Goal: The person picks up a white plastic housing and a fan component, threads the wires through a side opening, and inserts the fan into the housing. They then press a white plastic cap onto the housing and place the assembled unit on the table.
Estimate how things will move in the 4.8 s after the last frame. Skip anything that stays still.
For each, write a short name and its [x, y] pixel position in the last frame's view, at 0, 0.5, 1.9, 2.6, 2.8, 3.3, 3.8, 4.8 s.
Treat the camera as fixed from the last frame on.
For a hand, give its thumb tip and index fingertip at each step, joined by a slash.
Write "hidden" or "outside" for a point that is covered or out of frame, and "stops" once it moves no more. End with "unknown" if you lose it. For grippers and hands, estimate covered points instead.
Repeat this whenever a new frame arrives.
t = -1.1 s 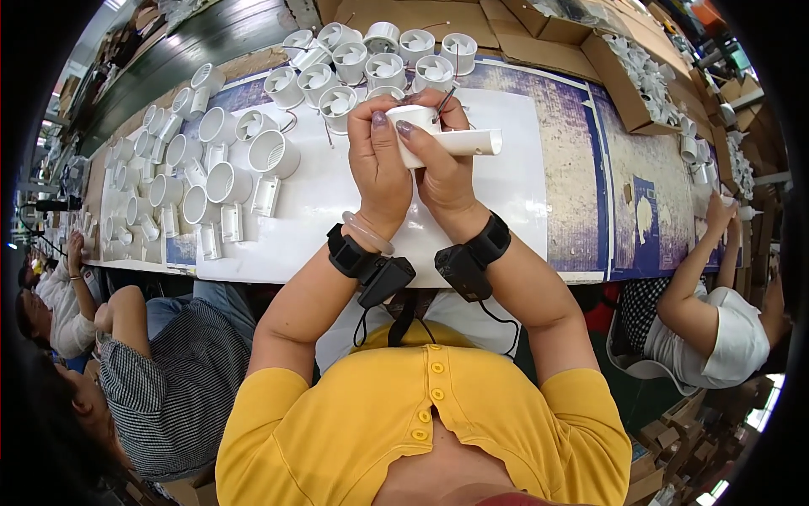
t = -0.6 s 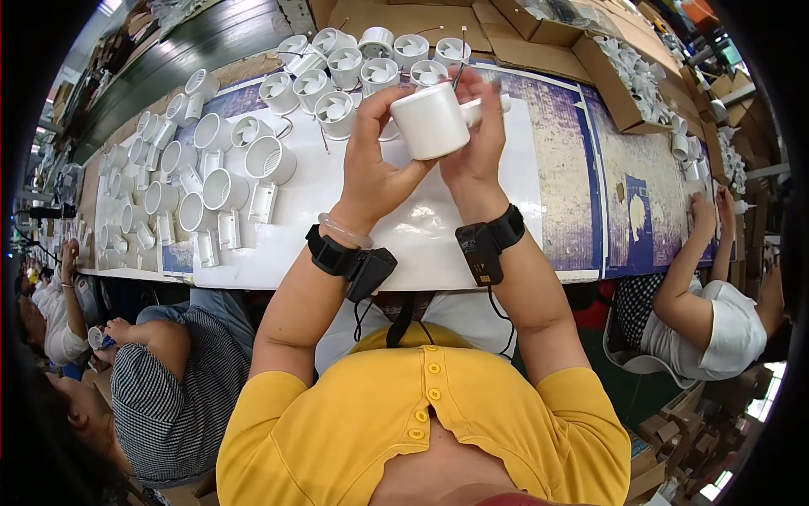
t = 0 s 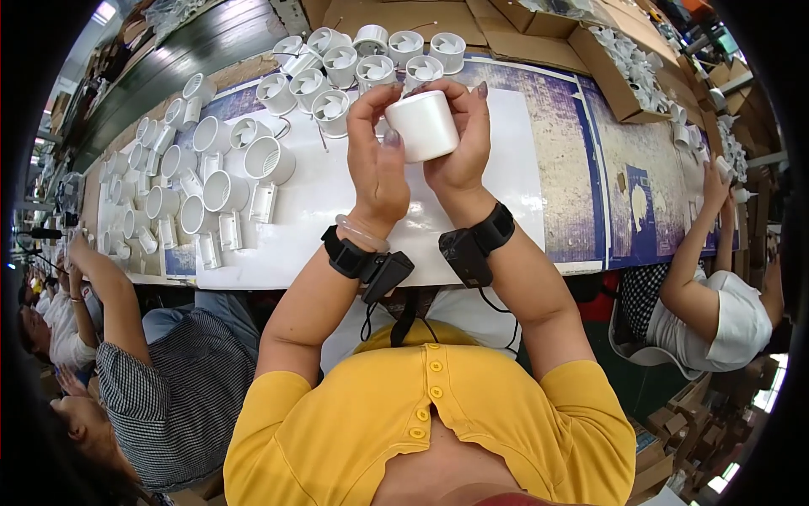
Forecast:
white fan housing with wired fan inside: [422, 125] [401, 132] [392, 129] [403, 116] [412, 111] [191, 195] [126, 244] hidden
left hand: [401, 130]/[389, 92] [373, 118]/[384, 110] [404, 125]/[378, 92] [431, 131]/[391, 83] [406, 147]/[372, 104] [211, 233]/[187, 222] [138, 247]/[134, 259] [284, 173]/[251, 143]
right hand: [481, 88]/[427, 90] [432, 103]/[403, 98] [433, 91]/[405, 85] [433, 91]/[420, 78] [433, 93]/[428, 72] [438, 107]/[406, 84] [414, 107]/[390, 96] [413, 97]/[407, 81]

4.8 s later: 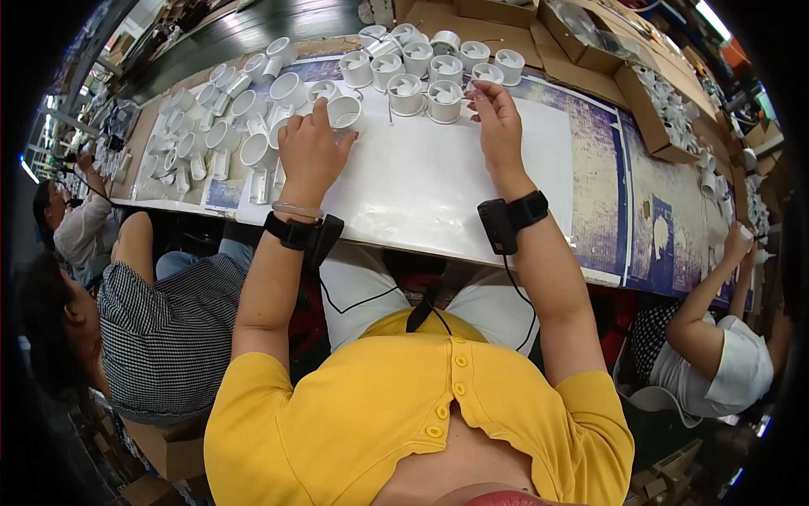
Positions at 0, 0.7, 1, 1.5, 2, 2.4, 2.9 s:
empty white plastic housing with handle: [343, 115] [405, 133] [400, 123] [392, 108] [398, 111] [389, 107] [398, 79]
white fan component with wires: [444, 100] [457, 113] [468, 121] [468, 121] [468, 121] [468, 121] [508, 77]
left hand: [348, 137]/[327, 101] [403, 162]/[389, 129] [406, 154]/[386, 128] [401, 136]/[377, 106] [398, 130]/[395, 110] [375, 112]/[385, 106] [364, 77]/[405, 81]
right hand: [475, 95]/[472, 82] [449, 119]/[453, 91] [452, 137]/[445, 108] [438, 139]/[433, 117] [431, 142]/[431, 122] [450, 113]/[463, 96] [533, 77]/[501, 65]

